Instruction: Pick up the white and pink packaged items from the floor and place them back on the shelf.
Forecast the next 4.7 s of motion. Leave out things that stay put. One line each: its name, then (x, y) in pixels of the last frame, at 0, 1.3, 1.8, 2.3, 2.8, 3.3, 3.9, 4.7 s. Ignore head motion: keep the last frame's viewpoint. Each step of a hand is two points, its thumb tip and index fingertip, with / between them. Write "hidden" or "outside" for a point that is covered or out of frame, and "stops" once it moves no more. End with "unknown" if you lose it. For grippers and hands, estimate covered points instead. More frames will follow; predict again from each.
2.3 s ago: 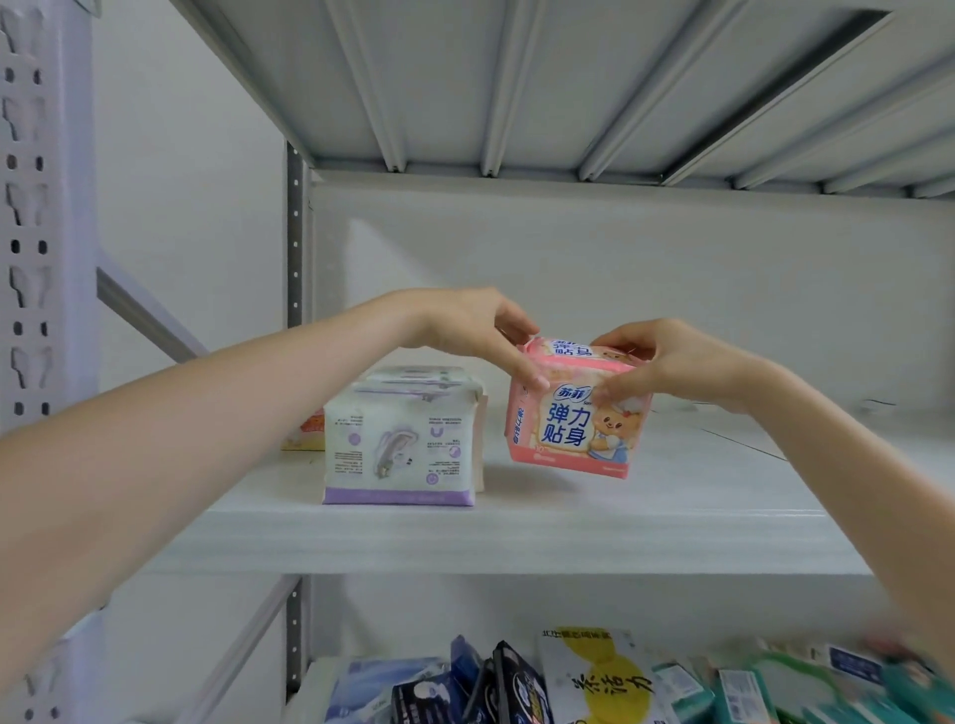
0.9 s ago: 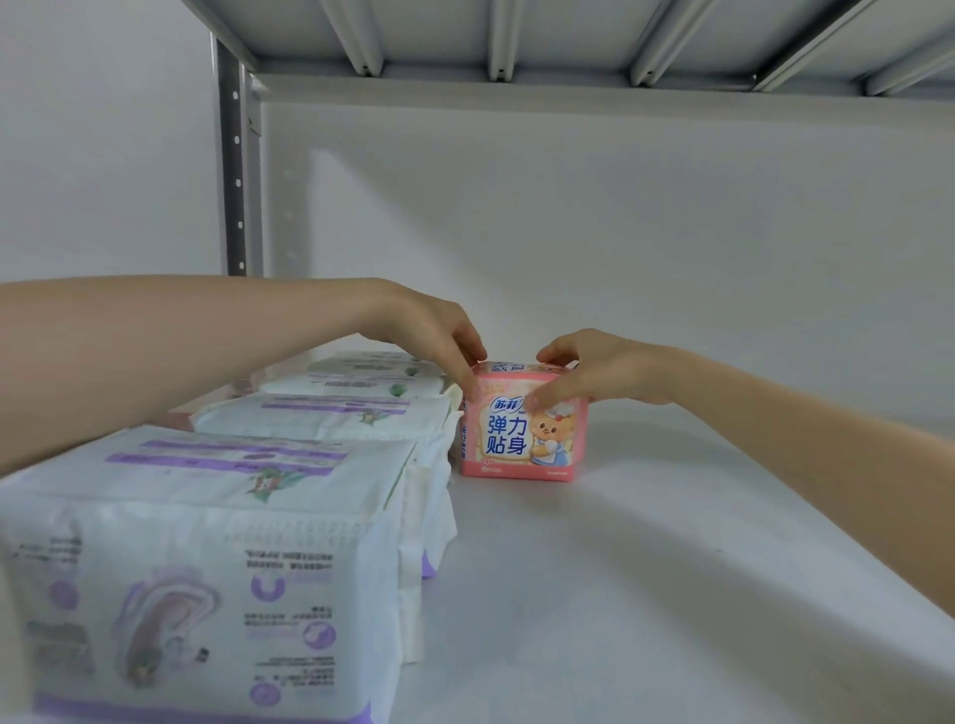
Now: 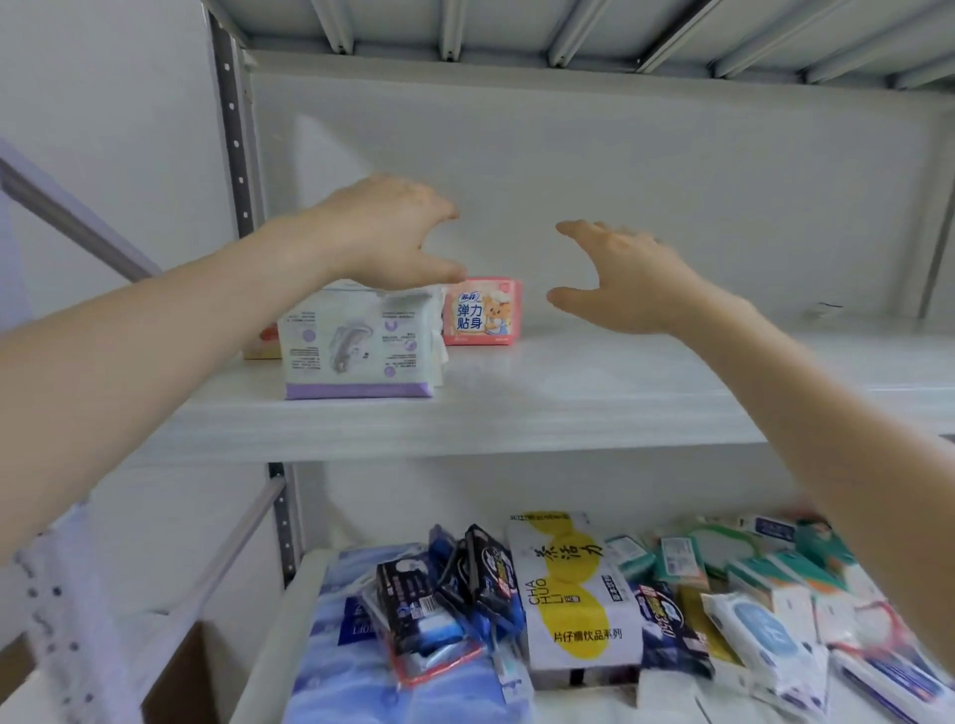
left hand: (464, 269)/(451, 211) outside outside outside outside outside outside outside
right hand: (548, 287)/(561, 217) outside outside outside outside outside outside outside

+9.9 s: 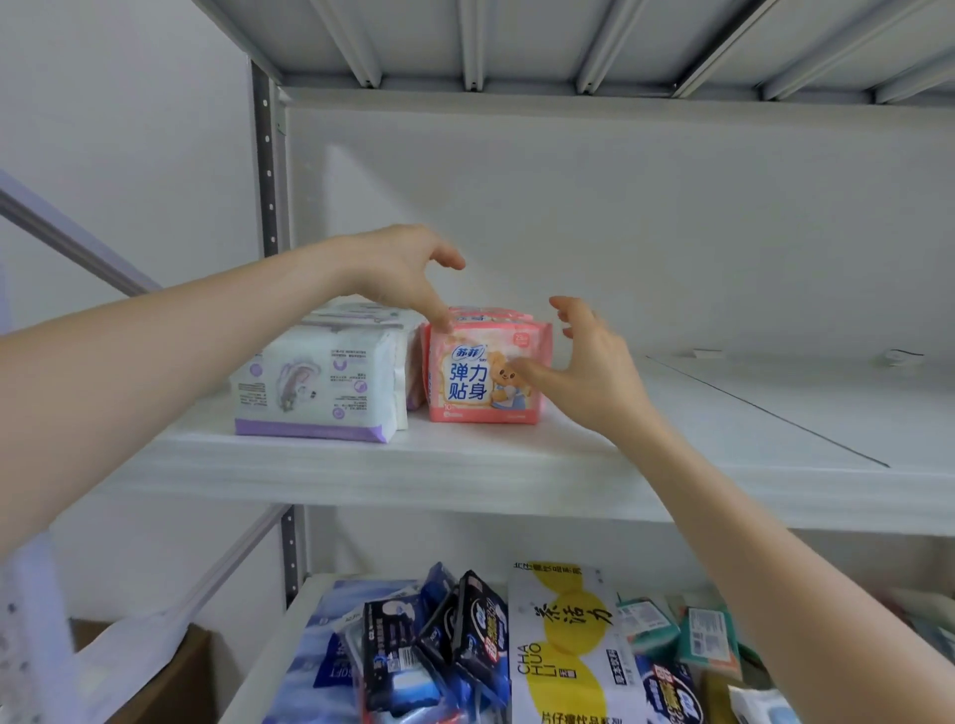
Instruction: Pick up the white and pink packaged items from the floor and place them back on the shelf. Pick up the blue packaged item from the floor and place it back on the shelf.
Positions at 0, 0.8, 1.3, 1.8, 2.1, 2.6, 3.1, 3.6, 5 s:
left hand: (456, 327)/(461, 262) outside/(528, 652) outside unknown
right hand: (508, 359)/(552, 299) outside/(764, 662) outside unknown

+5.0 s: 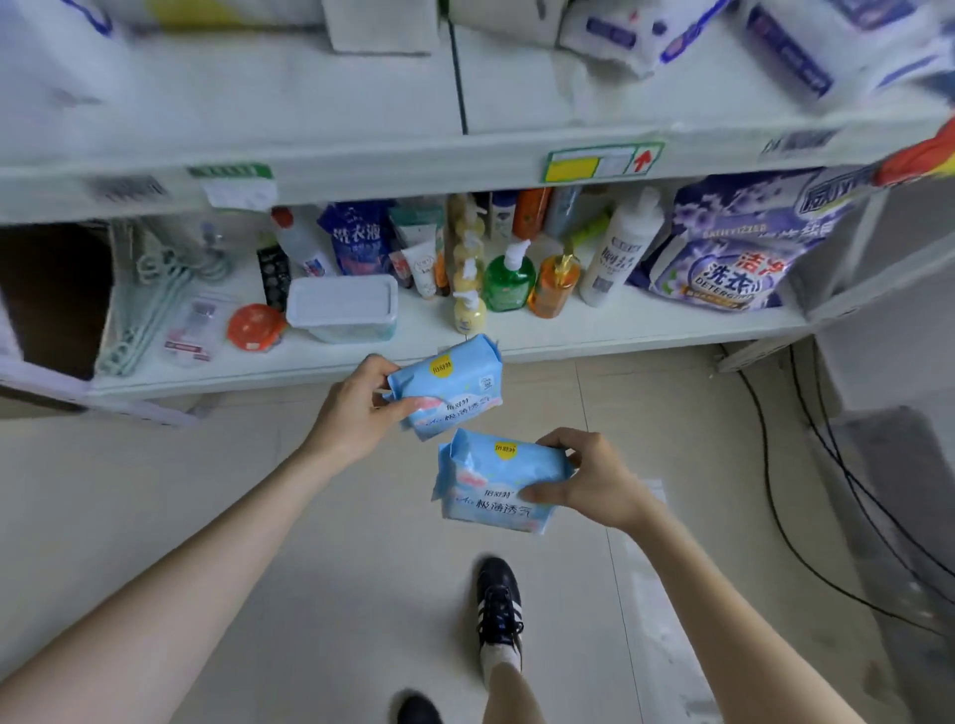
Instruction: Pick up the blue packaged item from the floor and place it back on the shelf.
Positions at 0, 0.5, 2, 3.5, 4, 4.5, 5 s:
blue sanitary pad pack: (501, 482) (426, 642) hidden hidden hidden hidden hidden
left hand: (440, 405)/(400, 390) outside unknown
right hand: (523, 497)/(532, 459) outside/(589, 577) unknown

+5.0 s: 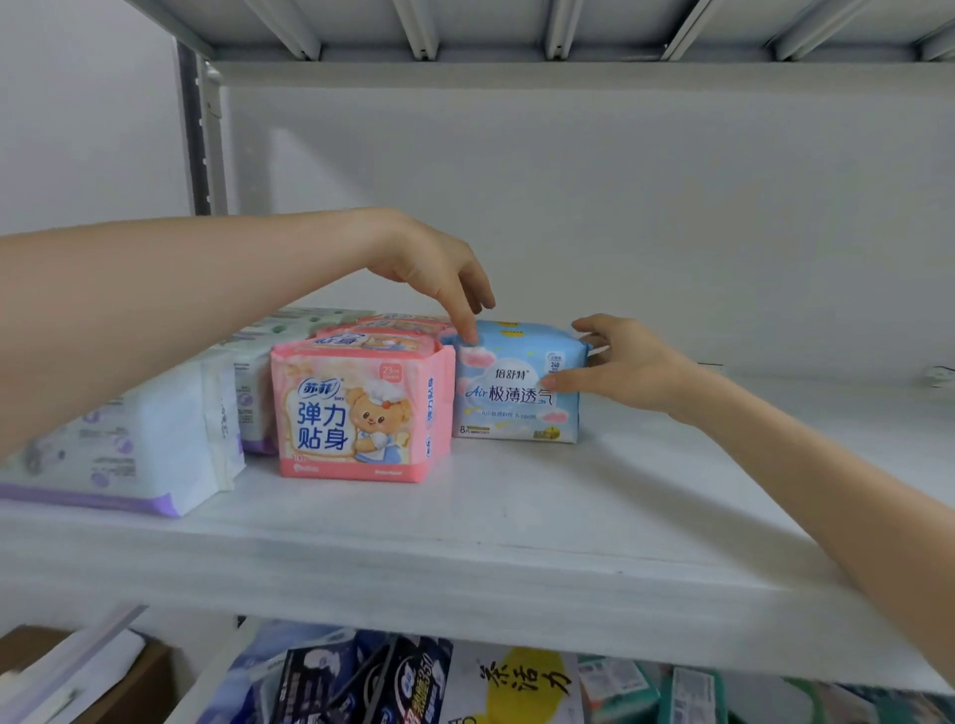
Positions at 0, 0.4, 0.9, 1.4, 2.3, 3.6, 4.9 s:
left hand: (477, 340)/(490, 308) (486, 311)/(481, 248) (416, 453)/(409, 342) outside/(27, 686) outside (152, 394)/(158, 356) outside/(55, 289)
right hand: (540, 383)/(570, 324) (575, 377)/(598, 294) (623, 482)/(674, 363) outside/(552, 630) outside (153, 354)/(202, 321) (153, 208)/(240, 193)

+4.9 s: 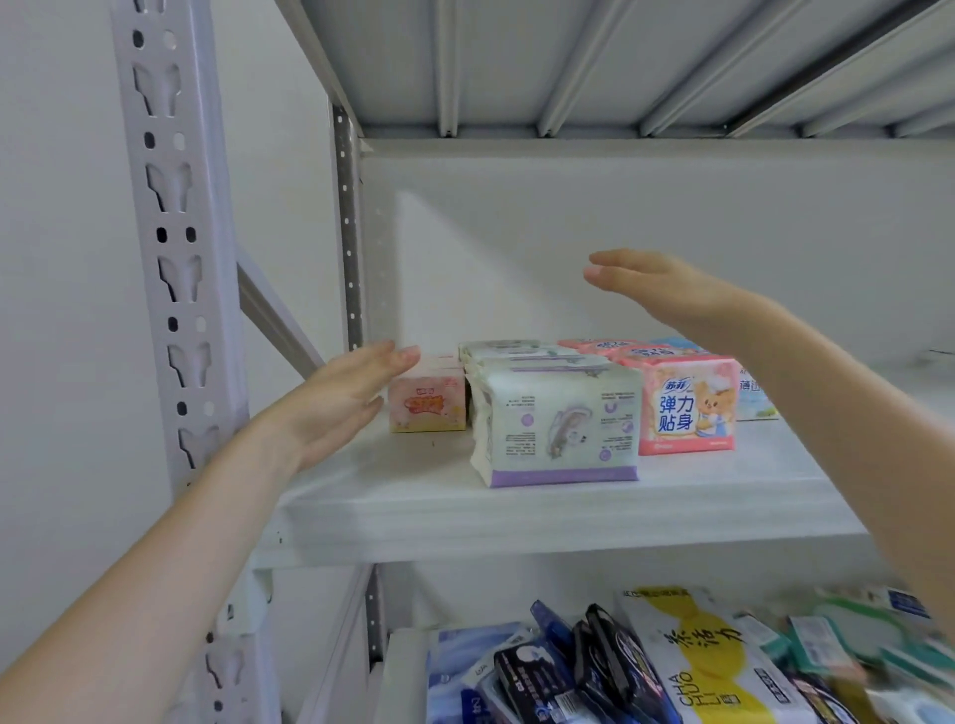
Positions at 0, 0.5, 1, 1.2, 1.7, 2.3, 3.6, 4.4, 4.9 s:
pink sanitary pad pack with bear: (685, 403) (685, 403) (685, 403) (685, 403) (685, 403) (685, 403) (655, 402) (645, 408) (645, 408)
blue sanitary pad pack: (755, 391) (755, 391) (755, 391) (755, 391) (755, 391) (755, 391) (755, 391) (712, 383) (702, 382)
left hand: (417, 345)/(404, 333) (531, 460)/(516, 385) (528, 450)/(528, 409) (531, 447)/(529, 405) (541, 462)/(503, 381) (723, 377)/(644, 269) (666, 381)/(626, 338) (719, 372)/(671, 359) (704, 369)/(662, 360)
right hand: (582, 267)/(584, 252) (667, 369)/(650, 333) (629, 421)/(618, 366) (628, 418)/(619, 363) (651, 430)/(651, 369) (841, 403)/(837, 345) (728, 414)/(713, 378) (764, 382)/(732, 352) (742, 381)/(722, 360)

